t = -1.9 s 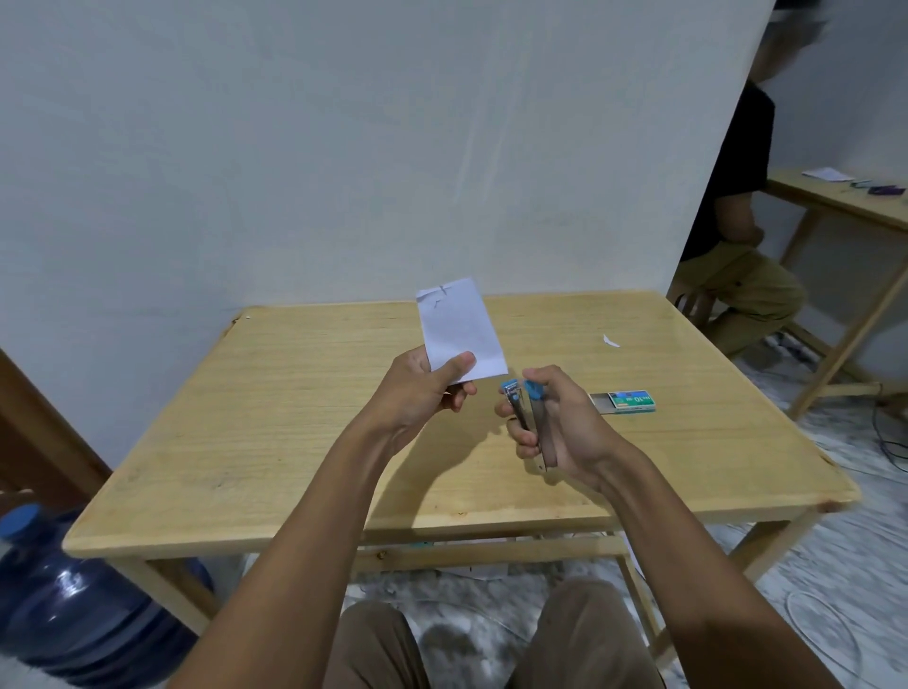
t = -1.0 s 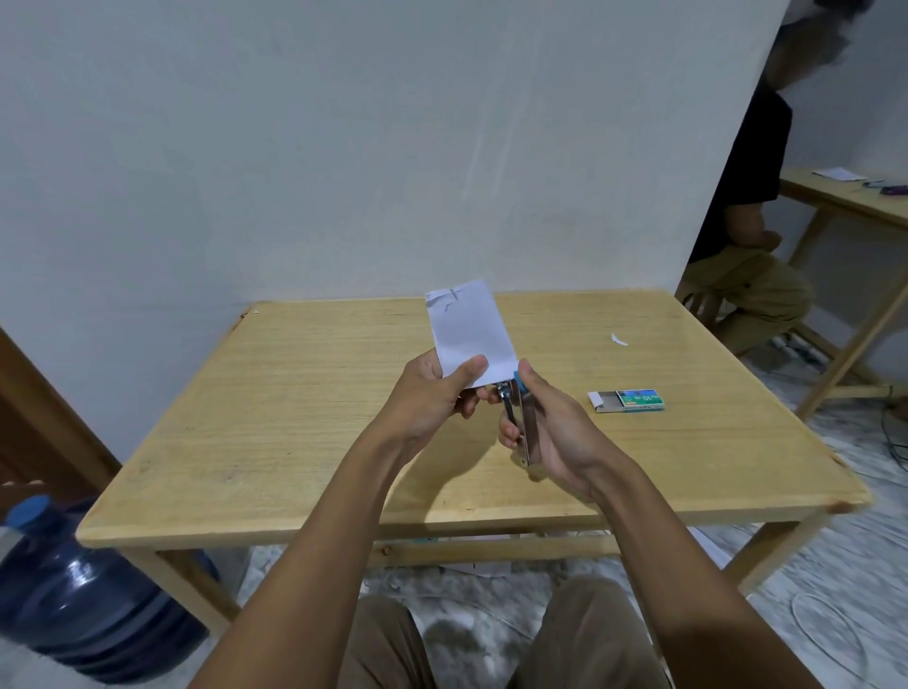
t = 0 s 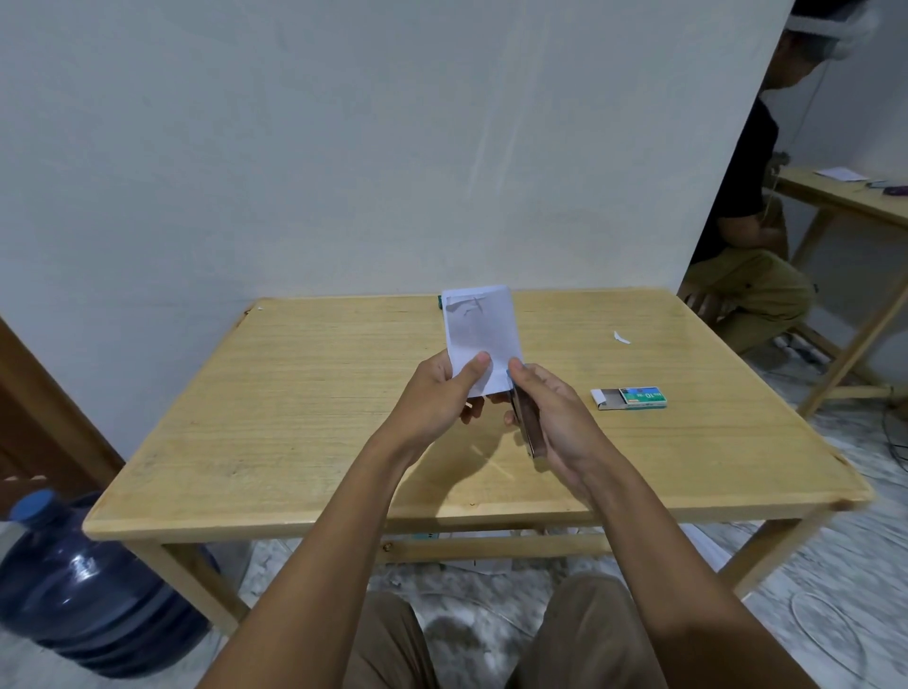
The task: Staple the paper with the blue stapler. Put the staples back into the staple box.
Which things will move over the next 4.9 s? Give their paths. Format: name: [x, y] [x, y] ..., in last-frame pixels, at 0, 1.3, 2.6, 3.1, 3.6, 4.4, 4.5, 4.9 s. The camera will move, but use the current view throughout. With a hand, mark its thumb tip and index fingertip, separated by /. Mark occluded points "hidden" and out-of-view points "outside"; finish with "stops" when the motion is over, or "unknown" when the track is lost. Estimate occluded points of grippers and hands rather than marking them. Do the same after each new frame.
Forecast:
folded white paper: [482, 337] [476, 350] [523, 332] [577, 327] [579, 328] [572, 323] stops
blue stapler: [528, 420] [541, 377] [579, 358] [647, 321] [635, 337] [437, 351] [423, 350] [413, 321]
left hand: [488, 352]/[495, 374] [470, 366]/[486, 385] [507, 325]/[497, 305] [558, 321]/[548, 293] [577, 333]/[565, 323] [388, 365]/[354, 353] stops
right hand: [508, 357]/[496, 378] [504, 377]/[511, 384] [554, 347]/[563, 374] [637, 323]/[638, 340] [622, 330]/[624, 347] [433, 351]/[440, 346] [416, 350]/[427, 344] [402, 323]/[418, 317]

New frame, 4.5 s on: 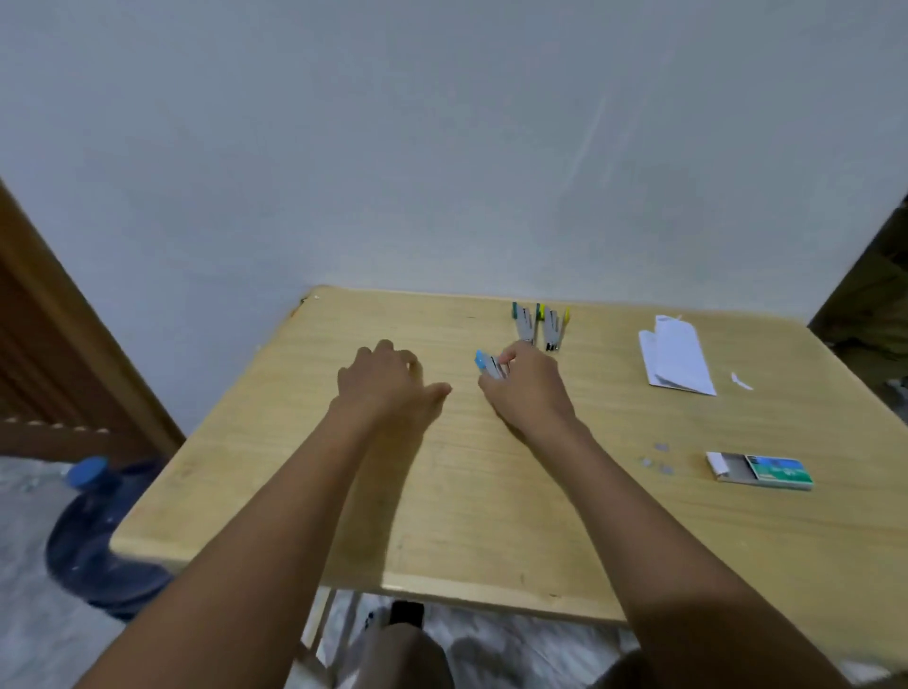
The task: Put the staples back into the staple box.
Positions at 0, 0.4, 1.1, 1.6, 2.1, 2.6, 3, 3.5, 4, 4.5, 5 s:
blue stapler: [492, 368] [481, 329] [482, 316] stops
green and blue staple box: [765, 470] [765, 470] [765, 470] [765, 470] [751, 464] [755, 465] [748, 470] [721, 465] [716, 480] [696, 521] [704, 519]
small staple strip: [665, 470] [665, 470] [665, 470] hidden hidden hidden hidden hidden hidden [654, 515] [660, 513]
left hand: [451, 381]/[414, 358] [446, 385]/[417, 365] [446, 386]/[416, 363] [482, 399]/[475, 392] [715, 475]/[707, 450] [724, 460]/[738, 463] [733, 465]/[730, 461] [669, 468]/[660, 428] [671, 485]/[687, 483] [658, 529]/[678, 499] [655, 520]/[677, 493]
right hand: [487, 371]/[499, 363] [471, 333]/[489, 327] [478, 335]/[482, 328] [602, 455]/[593, 442] [792, 462]/[786, 443] [786, 459]/[775, 441] [767, 462]/[761, 442] [738, 472]/[738, 437] [736, 487]/[733, 452] [713, 529]/[706, 487] [723, 530]/[720, 486]

